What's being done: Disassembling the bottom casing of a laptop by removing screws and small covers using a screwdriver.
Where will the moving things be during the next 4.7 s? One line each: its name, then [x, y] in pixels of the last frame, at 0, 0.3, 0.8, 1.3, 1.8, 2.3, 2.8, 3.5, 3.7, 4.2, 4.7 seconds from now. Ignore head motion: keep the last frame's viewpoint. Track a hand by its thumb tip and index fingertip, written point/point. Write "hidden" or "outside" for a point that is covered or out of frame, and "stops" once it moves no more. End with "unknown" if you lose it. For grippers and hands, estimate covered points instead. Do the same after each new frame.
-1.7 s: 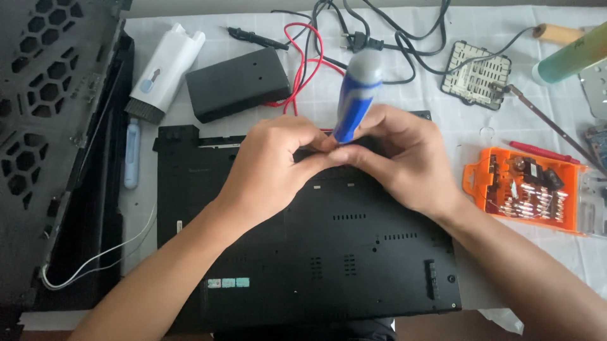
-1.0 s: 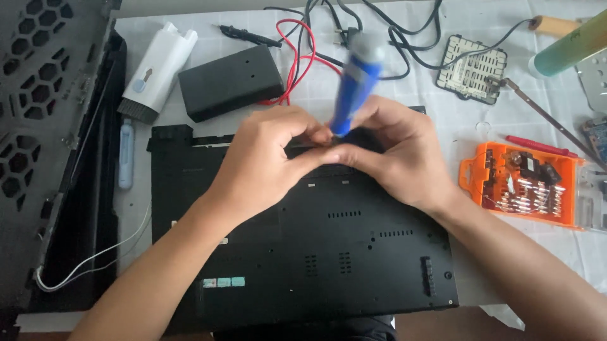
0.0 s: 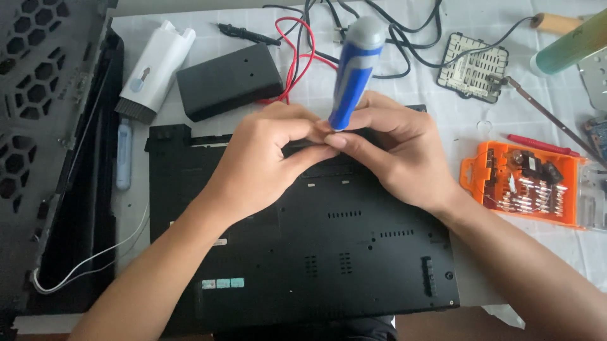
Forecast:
blue and grey screwdriver: [354, 78] [356, 90] [299, 79] [372, 79] [347, 98] [357, 114] [319, 90] [264, 93] [262, 103] [256, 98] [255, 94]
left hand: [336, 149]/[334, 147] [342, 151]/[344, 137] [341, 148]/[334, 143] [342, 151]/[345, 141] [349, 159]/[335, 151] [353, 164]/[321, 154] [343, 153]/[331, 144] [339, 142]/[340, 134] [340, 153]/[331, 141] [345, 146]/[326, 135] [343, 141]/[326, 131]
right hand: [334, 140]/[326, 129] [333, 144]/[327, 134] [320, 157]/[322, 138] [334, 138]/[324, 117] [335, 149]/[339, 133] [359, 154]/[345, 109] [398, 85]/[381, 59] [435, 33]/[414, 42] [431, 35]/[413, 42] [446, 104]/[430, 116] [446, 110]/[427, 117]

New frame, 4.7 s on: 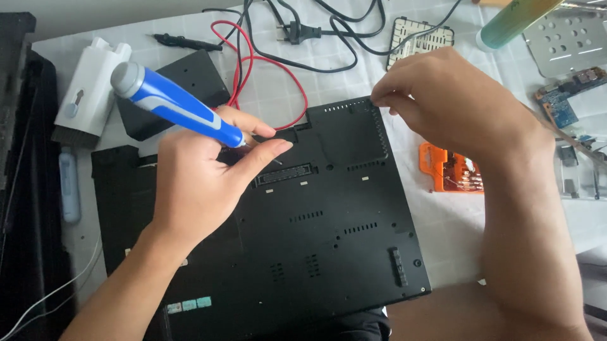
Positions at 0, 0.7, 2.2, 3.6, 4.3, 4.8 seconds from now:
blue and grey screwdriver: [182, 107] [178, 109] [375, 16] [366, 9] [375, 17] [377, 20]
left hand: [286, 145]/[268, 135] [287, 144]/[271, 135] [417, 66]/[415, 35] [394, 65]/[371, 70] [394, 71]/[372, 71] [396, 73]/[371, 73]
right hand: [393, 98]/[377, 107] [390, 92]/[384, 102] [414, 17]/[400, 28] outside/[417, 33] [453, 23]/[441, 36] [465, 17]/[440, 27]

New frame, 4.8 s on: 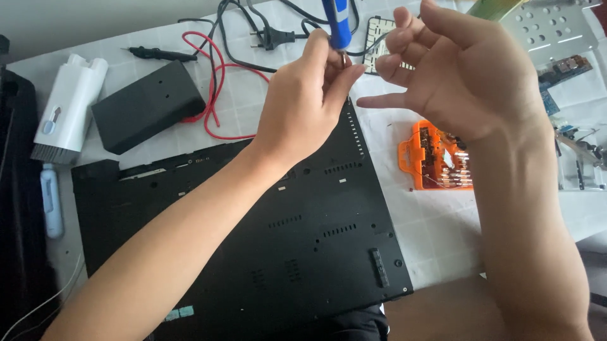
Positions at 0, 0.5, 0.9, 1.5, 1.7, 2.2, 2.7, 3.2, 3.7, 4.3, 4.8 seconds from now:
blue and grey screwdriver: [337, 17] [346, 20] [352, 29] [343, 25] [331, 24] [335, 20] [334, 21] [315, 17] [315, 15] [307, 5] [302, 8]
left hand: [360, 69]/[337, 70] [361, 70]/[339, 71] [364, 75]/[351, 68] [359, 69]/[338, 66] [355, 64]/[333, 66] [356, 63]/[336, 61] [356, 64]/[336, 63] [350, 51]/[330, 53] [350, 52]/[330, 53] [351, 48]/[328, 50] [348, 45]/[329, 46]
right hand: [423, 9]/[400, 20] [419, 11]/[399, 23] [414, 11]/[396, 28] [433, 9]/[417, 18] [436, 9]/[421, 17] [434, 8]/[422, 28] [436, 6]/[421, 25] [359, 89]/[356, 93] [358, 96]/[352, 103] [376, 92]/[365, 99] [370, 95]/[364, 98]

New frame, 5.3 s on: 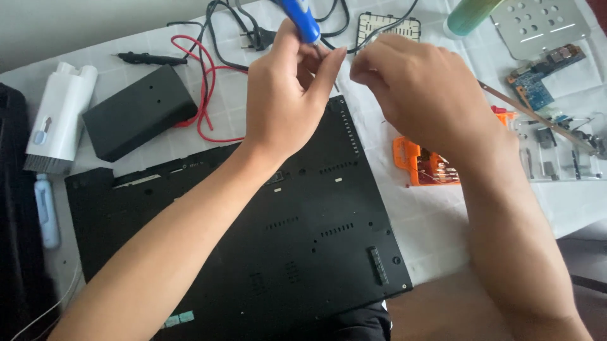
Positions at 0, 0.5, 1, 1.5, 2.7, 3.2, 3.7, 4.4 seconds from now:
blue and grey screwdriver: [300, 15] [334, 12] [353, 14] [358, 12] [333, 10] outside outside outside
left hand: [344, 52]/[320, 52] [363, 70]/[332, 65] [357, 69]/[334, 63] [360, 72]/[333, 65] [370, 78]/[356, 35] [366, 68]/[341, 72] [361, 68]/[336, 72] [358, 63]/[332, 71]
right hand: [367, 70]/[368, 77] [360, 61]/[343, 25] [328, 59]/[353, 40] [331, 47]/[354, 37] [369, 26]/[364, 4] [489, 139]/[498, 126] [498, 137]/[497, 122] [491, 141]/[485, 123]

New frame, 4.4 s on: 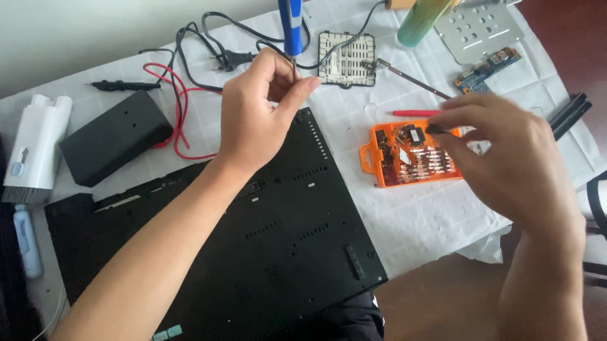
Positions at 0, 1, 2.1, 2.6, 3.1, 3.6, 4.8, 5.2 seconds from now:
blue and grey screwdriver: [291, 20] [260, 22] hidden [335, 183] [288, 224] [254, 227] [236, 228] [281, 187]
small black magnet block: [435, 129] [307, 112] [391, 166] [380, 223] [396, 284] [411, 269] [342, 235] [328, 227]
left hand: [315, 80]/[292, 88] [298, 66]/[274, 79] unknown
right hand: [439, 139]/[432, 123] [299, 123]/[306, 104] [390, 180]/[392, 152] [374, 248]/[384, 217] [391, 299]/[388, 281] [409, 289]/[409, 260] [343, 254]/[340, 221] [326, 243]/[324, 211]

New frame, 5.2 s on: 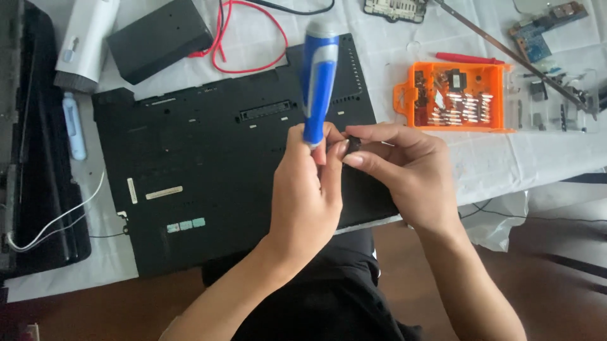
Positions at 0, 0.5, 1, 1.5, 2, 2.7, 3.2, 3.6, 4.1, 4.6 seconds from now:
blue and grey screwdriver: [319, 85] [300, 61] [498, 17] [508, 34] outside [170, 87] [173, 91] [207, 31] outside outside
small black magnet block: [353, 145] [335, 150] [341, 157] [351, 151] [351, 51] [249, 89] [264, 59] [275, 71] [286, 62] [285, 61]
left hand: [339, 146]/[330, 154] [319, 136]/[300, 147] [438, 88]/[429, 78] [419, 76]/[429, 79] [272, 39]/[238, 61] [183, 133]/[170, 109] [185, 135]/[167, 108] [240, 97]/[227, 90] [274, 43]/[261, 68] [433, 47]/[432, 43]
right hand: [349, 159]/[351, 129] [337, 162]/[335, 140] [339, 170]/[342, 149] [348, 164]/[345, 142] [343, 70]/[352, 40] [249, 95]/[244, 81] [271, 57]/[259, 41] [282, 59]/[275, 56] [291, 47]/[286, 48] [292, 53]/[281, 47]

